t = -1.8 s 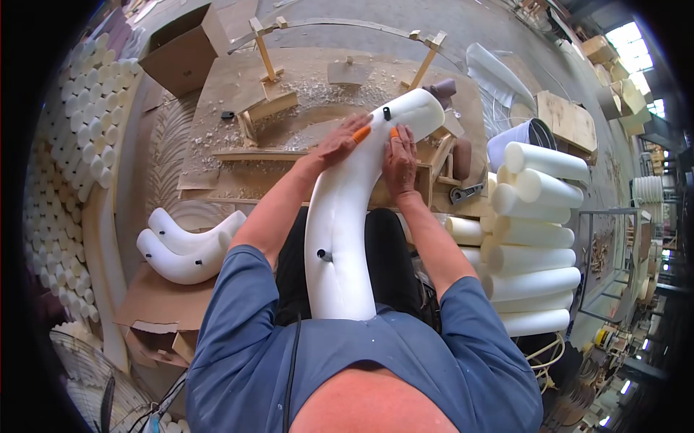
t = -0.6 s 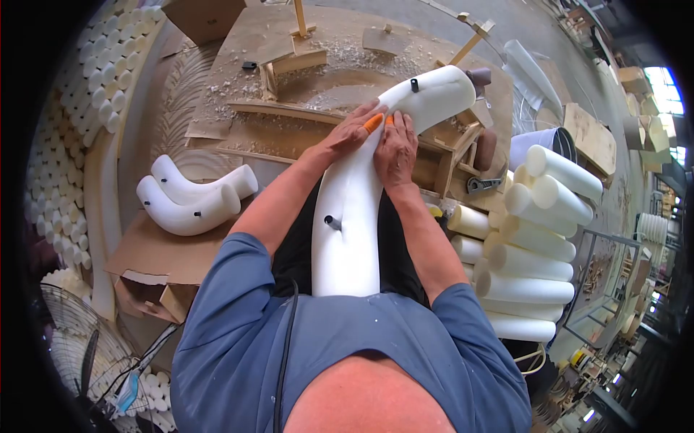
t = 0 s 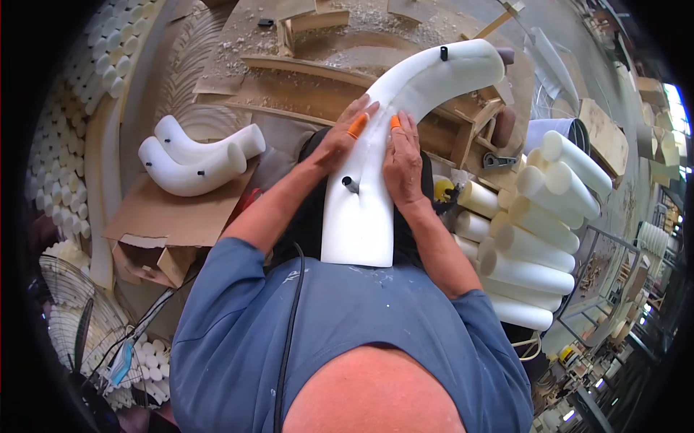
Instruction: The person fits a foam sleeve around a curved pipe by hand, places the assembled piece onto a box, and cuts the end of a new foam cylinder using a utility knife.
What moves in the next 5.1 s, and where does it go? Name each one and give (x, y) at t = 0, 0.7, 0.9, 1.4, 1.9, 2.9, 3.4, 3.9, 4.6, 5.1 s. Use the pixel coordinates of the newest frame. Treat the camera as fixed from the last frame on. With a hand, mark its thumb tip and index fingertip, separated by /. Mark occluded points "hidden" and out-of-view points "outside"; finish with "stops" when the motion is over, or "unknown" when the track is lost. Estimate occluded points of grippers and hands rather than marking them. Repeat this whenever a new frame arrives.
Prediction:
curved white foam-covered pipe: (374, 141) (368, 136) (366, 134) (366, 135) (366, 142) (146, 148) (128, 221) (155, 207) stops
left hand: (367, 114)/(377, 103) (332, 221)/(337, 191) (338, 220)/(345, 197) (331, 216)/(339, 193) (335, 211)/(324, 175) (163, 190)/(183, 157) (135, 246)/(137, 223) (158, 215)/(163, 229) (176, 199)/(175, 198) (178, 197)/(175, 197)
right hand: (393, 138)/(393, 119) (375, 206)/(371, 189) (373, 205)/(367, 194) (376, 202)/(372, 191) (375, 208)/(382, 181) (198, 210)/(202, 152) (332, 154)/(342, 133) (364, 152)/(370, 138) (371, 155)/(378, 143) (379, 152)/(381, 143)

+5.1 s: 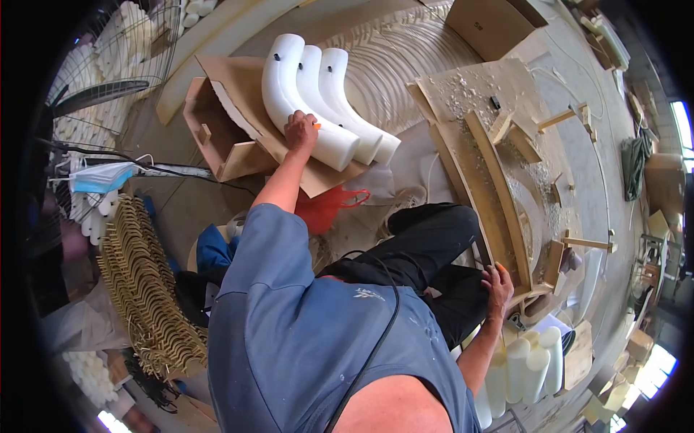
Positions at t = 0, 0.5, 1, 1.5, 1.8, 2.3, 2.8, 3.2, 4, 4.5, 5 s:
curved white foam-covered pipe: (283, 103) (299, 107) stops
straight white foam cylinder: (533, 375) (533, 375) (533, 375) (534, 375) (531, 380) (539, 390) (528, 260) (475, 278) (485, 258) (491, 207) (487, 214)
left hand: (316, 124)/(313, 120) (451, 198)/(459, 192) (468, 257)/(480, 254) (475, 257)/(484, 253) (475, 257)/(484, 254) (475, 264)/(481, 257) (495, 116)/(495, 114) (469, 130)/(459, 110) (435, 131)/(438, 129) (444, 101)/(441, 92) (447, 99)/(442, 94)
right hand: (495, 269)/(496, 262) (520, 293)/(516, 283) (472, 367)/(471, 366) (546, 366)/(529, 379) (537, 379)/(524, 382) (491, 417)/(503, 406) (485, 391)/(514, 384) (492, 383)/(512, 380) (524, 373)/(534, 367) (520, 303)/(531, 299) (525, 305)/(534, 304)

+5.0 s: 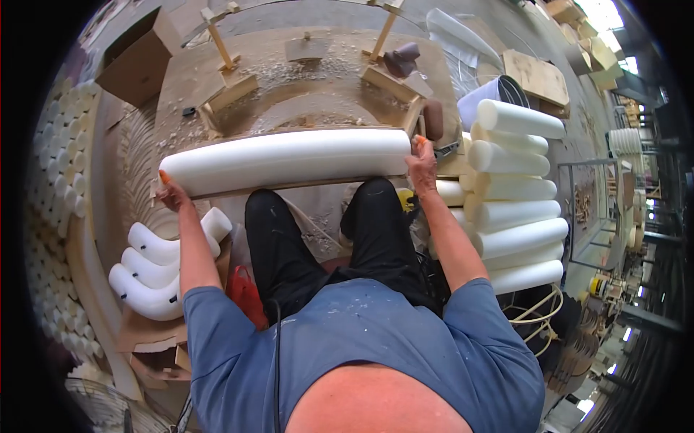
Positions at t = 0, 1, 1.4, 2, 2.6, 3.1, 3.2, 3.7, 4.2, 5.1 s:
straight white foam cylinder: (288, 159) (279, 160) (270, 159) (251, 171) (277, 154) (258, 165) (250, 169) (221, 189) (221, 192) (223, 195)
gray metal utility knife: (447, 150) (452, 145) (439, 161) (442, 165) (371, 133) (369, 128) (326, 123) (169, 192) (172, 196) (165, 204)
left hand: (167, 174)/(166, 174) (155, 188)/(169, 185) (156, 187)/(165, 186) (168, 199)/(163, 193) (172, 175)/(178, 175) (168, 190)/(175, 186) stops
right hand: (408, 151)/(415, 137) (443, 146)/(450, 150) (434, 153)/(438, 159) (448, 156)/(440, 152) (367, 130)/(372, 126) (369, 119)/(370, 119) (333, 120)/(337, 113) (198, 183)/(178, 173) (200, 186)/(181, 179) (188, 189)/(177, 183)

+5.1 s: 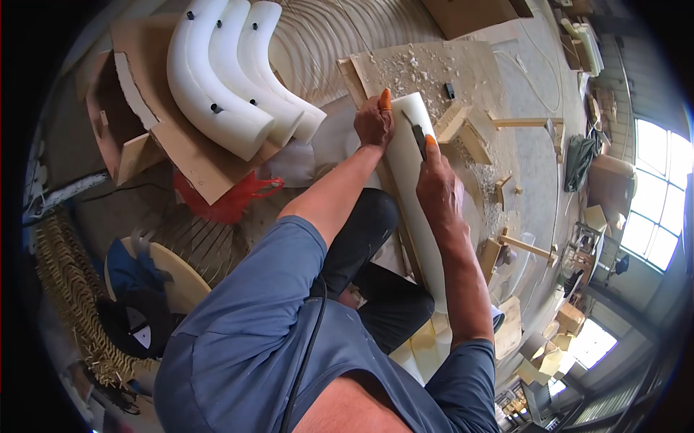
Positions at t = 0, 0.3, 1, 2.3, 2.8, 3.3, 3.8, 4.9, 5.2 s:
straight white foam cylinder: (414, 195) (426, 199) (423, 197) (425, 199) (425, 199) (424, 200) (427, 202) (428, 210) (429, 212)
gray metal utility knife: (420, 140) (418, 125) (401, 112) (408, 118) (417, 125) (419, 139) (427, 148) (427, 168) (434, 174)
left hand: (382, 97)/(385, 100) (383, 101)/(385, 100) (384, 99)/(382, 102) (385, 99)/(382, 104) (388, 92)/(385, 102) (386, 99)/(385, 107) (420, 97)/(411, 93) (410, 102)/(406, 94) (436, 121)/(429, 107)
right hand: (428, 161)/(427, 137) (431, 144)/(426, 124) (412, 121)/(403, 107) (421, 133)/(409, 110) (432, 140)/(417, 114) (435, 156)/(420, 132) (441, 169)/(429, 138) (440, 189)/(428, 160) (446, 194)/(437, 164)

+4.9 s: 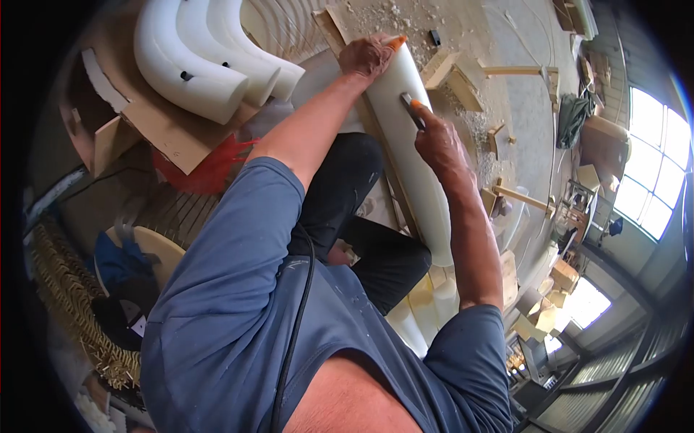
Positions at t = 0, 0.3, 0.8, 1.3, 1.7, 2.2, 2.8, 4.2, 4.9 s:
gray metal utility knife: (414, 111) (423, 118) (421, 127) (425, 137) (444, 162) (440, 165) (442, 174) (453, 204) (441, 198)
left hand: (393, 46)/(388, 39) (421, 65)/(414, 51) (417, 66)/(412, 52) (428, 70)/(427, 57) (429, 92)/(426, 82) (433, 91)/(425, 83) (438, 121)/(433, 113) (449, 146)/(438, 132) (447, 144)/(437, 133)
right hand: (430, 133)/(415, 104) (437, 138)/(425, 107) (434, 149)/(424, 120) (436, 157)/(426, 128) (454, 185)/(447, 154) (451, 181)/(440, 153) (452, 191)/(443, 164) (461, 222)/(454, 199) (448, 214)/(441, 192)

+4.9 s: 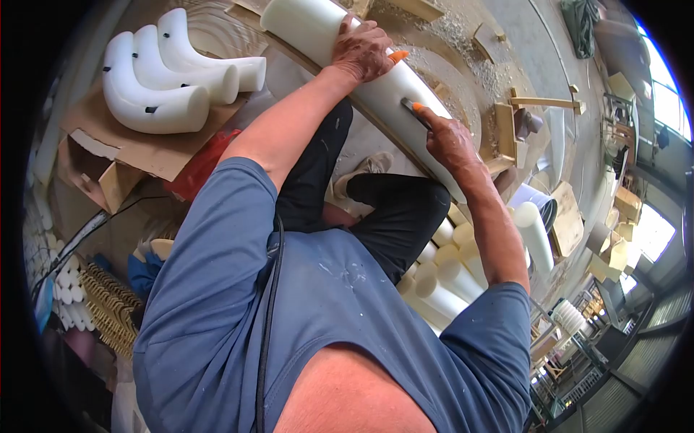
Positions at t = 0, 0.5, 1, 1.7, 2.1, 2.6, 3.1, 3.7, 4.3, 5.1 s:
straight white foam cylinder: (382, 86) (392, 98) (388, 93) (395, 103) (392, 97) (400, 96) (402, 102) (411, 104) (414, 112) (423, 131)
gray metal utility knife: (419, 114) (447, 135) (454, 144) (463, 159) (458, 156) (454, 154) (457, 162) (464, 169) (469, 177) (496, 205)
left hand: (399, 53)/(384, 48) (418, 74)/(407, 65) (416, 73)/(408, 63) (439, 96)/(427, 84) (439, 95)/(427, 85) (459, 113)/(448, 101) (456, 119)/(446, 104) (472, 132)/(464, 117) (472, 149)/(466, 133) (485, 169)/(482, 149)
right hand: (435, 130)/(415, 107) (465, 155)/(444, 128) (469, 165)/(451, 139) (481, 177)/(463, 151) (473, 177)/(460, 152) (472, 175)/(456, 153) (472, 183)/(458, 161) (479, 185)/(468, 164) (480, 193)/(470, 174) (504, 216)/(498, 197)

